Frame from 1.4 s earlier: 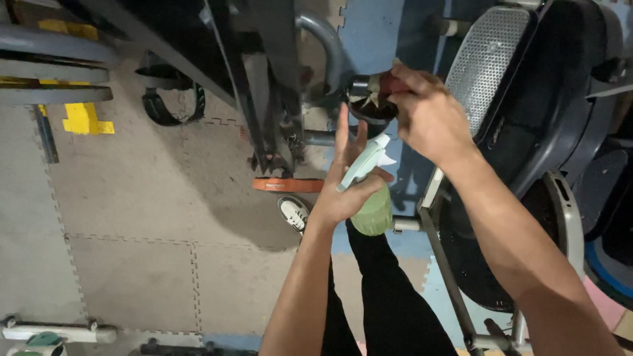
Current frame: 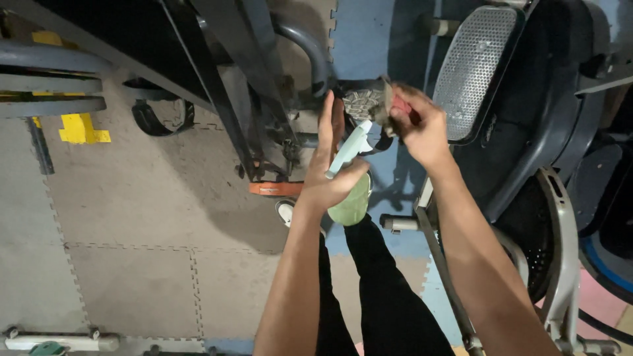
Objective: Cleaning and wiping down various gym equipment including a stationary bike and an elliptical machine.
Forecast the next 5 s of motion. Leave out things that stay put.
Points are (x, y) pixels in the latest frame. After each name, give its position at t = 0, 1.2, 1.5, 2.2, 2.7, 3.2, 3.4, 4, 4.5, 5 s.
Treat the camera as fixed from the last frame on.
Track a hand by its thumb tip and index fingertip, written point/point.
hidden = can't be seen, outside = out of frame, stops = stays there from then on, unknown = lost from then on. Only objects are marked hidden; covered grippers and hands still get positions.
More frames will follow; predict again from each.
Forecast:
green spray bottle: (349, 184) (377, 182) (375, 183) (378, 188) (378, 206) (376, 234) (369, 261) outside outside hidden
red cleaning cloth: (395, 106) (379, 96) (356, 89) (393, 133) (397, 121) (405, 152) (407, 203) (398, 300) (511, 334) outside
black bike pedal with strap: (364, 114) (362, 85) (352, 87) (365, 91) (361, 97) (363, 99) (421, 5) stops
left hand: (361, 163)/(329, 94) (383, 170)/(336, 96) (383, 173)/(342, 94) (379, 177)/(326, 94) (379, 195)/(335, 106) (383, 218)/(348, 129) (371, 235)/(361, 185) (273, 339)/(275, 312) outside/(207, 341) unknown
right hand: (392, 110)/(394, 88) (382, 117)/(377, 104) (364, 87)/(348, 82) (391, 140)/(399, 114) (384, 144)/(401, 118) (406, 173)/(414, 149) (410, 223)/(414, 202) (402, 312)/(397, 293) outside/(533, 318) outside

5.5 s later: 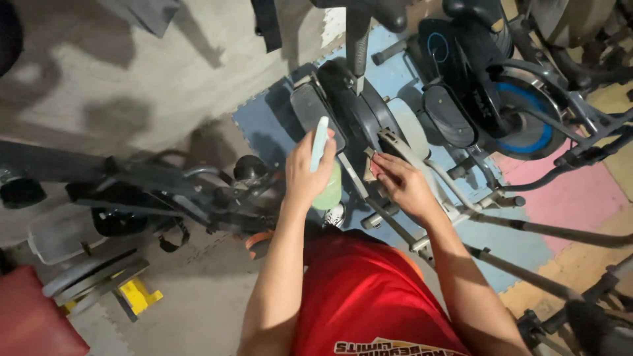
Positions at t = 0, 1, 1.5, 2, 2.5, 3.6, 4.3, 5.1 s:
green spray bottle: (327, 178) (353, 87) (358, 64) (366, 62) (360, 40) (360, 51) (370, 46) (361, 44)
red cleaning cloth: (372, 166) (408, 102) (429, 16) outside (435, 1) outside outside outside
left hand: (331, 139)/(329, 133) (374, 48)/(371, 46) (374, 27)/(373, 8) (372, 21)/outside (363, 12)/outside (360, 25)/outside (370, 25)/outside (365, 14)/outside
right hand: (380, 175)/(376, 156) (415, 110)/(415, 91) (429, 37)/(439, 5) outside (423, 37)/(412, 2) outside outside outside

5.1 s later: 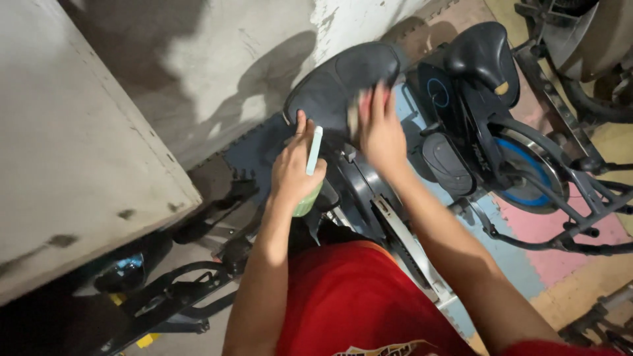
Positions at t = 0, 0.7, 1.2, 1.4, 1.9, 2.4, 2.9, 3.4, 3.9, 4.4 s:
green spray bottle: (309, 190) (303, 199) (302, 199) (299, 208) (296, 222) (302, 232) (313, 236) (315, 244) (323, 244) (324, 236)
red cleaning cloth: (367, 109) (355, 124) (342, 119) (366, 145) (328, 66) (357, 141) (372, 152) (321, 117) (354, 127) (414, 143)
left hand: (314, 162)/(310, 122) (310, 168)/(302, 127) (303, 173)/(293, 136) (302, 185)/(281, 143) (291, 193)/(274, 155) (307, 200)/(307, 186) (313, 205)/(313, 184) (313, 213)/(309, 192) (320, 212)/(316, 190) (323, 206)/(320, 182)
right hand: (357, 113)/(377, 86) (346, 140)/(350, 107) (328, 155)/(307, 125) (360, 171)/(339, 145) (292, 82)/(299, 80) (354, 176)/(328, 161) (383, 177)/(365, 154) (318, 156)/(291, 148) (355, 164)/(325, 153) (414, 194)/(389, 167)

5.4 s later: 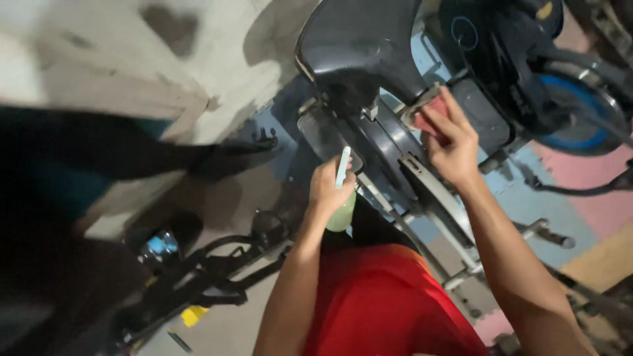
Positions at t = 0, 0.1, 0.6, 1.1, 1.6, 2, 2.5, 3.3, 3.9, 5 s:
green spray bottle: (342, 204) (343, 206) (348, 199) (354, 192) (349, 191) (345, 184) (344, 184) (344, 184) (344, 177) (335, 167)
red cleaning cloth: (428, 112) (437, 117) (409, 154) (391, 146) (381, 120) (374, 116) (362, 106) (353, 113) (384, 122) (387, 129)
left hand: (348, 172)/(348, 158) (351, 175)/(350, 161) (355, 167)/(352, 164) (361, 165)/(360, 162) (353, 170)/(351, 163) (349, 167)/(347, 157) (345, 168)/(343, 159) (346, 169)/(346, 163) (347, 165)/(345, 156) (337, 155)/(336, 146)
right hand: (433, 134)/(425, 108) (436, 137)/(435, 111) (410, 170)/(406, 148) (391, 163)/(390, 139) (360, 125)/(355, 108) (350, 111)/(353, 102) (370, 129)/(356, 115) (340, 127)/(333, 112) (360, 129)/(355, 110) (366, 140)/(362, 117)

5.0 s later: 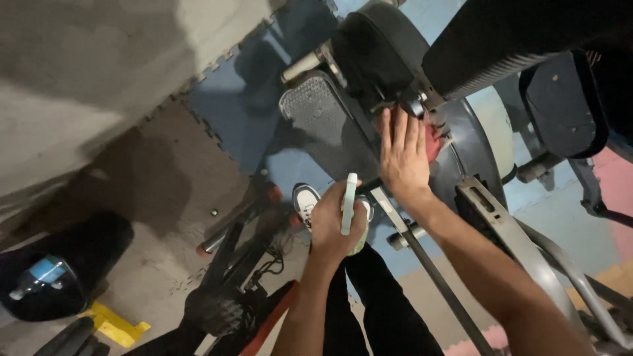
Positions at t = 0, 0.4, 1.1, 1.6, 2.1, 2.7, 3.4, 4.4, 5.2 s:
green spray bottle: (354, 222) (355, 225) (346, 223) (319, 201) (296, 188) (290, 185) (298, 185) (322, 187) (332, 185)
red cleaning cloth: (427, 138) (376, 75) (384, 108) (374, 99) (371, 100) (361, 70) (364, 95) (356, 78) (396, 170)
left hand: (359, 202)/(355, 181) (360, 204)/(355, 186) (350, 218)/(339, 179) (331, 192)/(318, 176) (307, 180)/(291, 164) (300, 183)/(286, 162) (308, 183)/(293, 163) (335, 185)/(319, 164) (347, 184)/(333, 162)
right hand: (389, 148)/(390, 112) (346, 91)/(343, 52) (371, 133)/(373, 94) (344, 101)/(339, 72) (357, 119)/(349, 94) (345, 89)/(332, 60) (349, 110)/(341, 88) (352, 95)/(342, 64) (384, 173)/(393, 156)

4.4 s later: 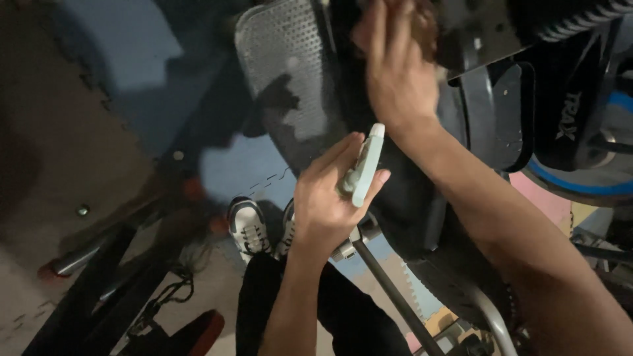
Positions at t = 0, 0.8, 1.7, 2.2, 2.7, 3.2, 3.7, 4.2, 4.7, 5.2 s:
green spray bottle: (361, 174) (367, 172) (342, 168) (324, 166) (322, 166) (319, 163) (320, 164) (323, 168) (345, 198) (333, 188)
red cleaning cloth: (401, 30) (433, 161) (419, 96) (413, 73) (408, 51) hidden hidden hidden (400, 233) hidden
left hand: (385, 172)/(358, 139) (393, 173)/(368, 140) (366, 168)/(342, 138) (344, 167)/(321, 135) (343, 167)/(318, 134) (338, 166)/(312, 134) (339, 167)/(314, 134) (338, 170)/(317, 139) (347, 198)/(338, 189) (338, 190)/(324, 158)
right hand: (388, 54)/(387, 4) (408, 164)/(441, 142) (390, 129)/(382, 87) (376, 170)/(362, 139) (372, 74)/(361, 35) (373, 168)/(365, 133) (386, 144)/(373, 116) (362, 164)/(360, 138) (384, 256)/(383, 233) (362, 149)/(362, 127)

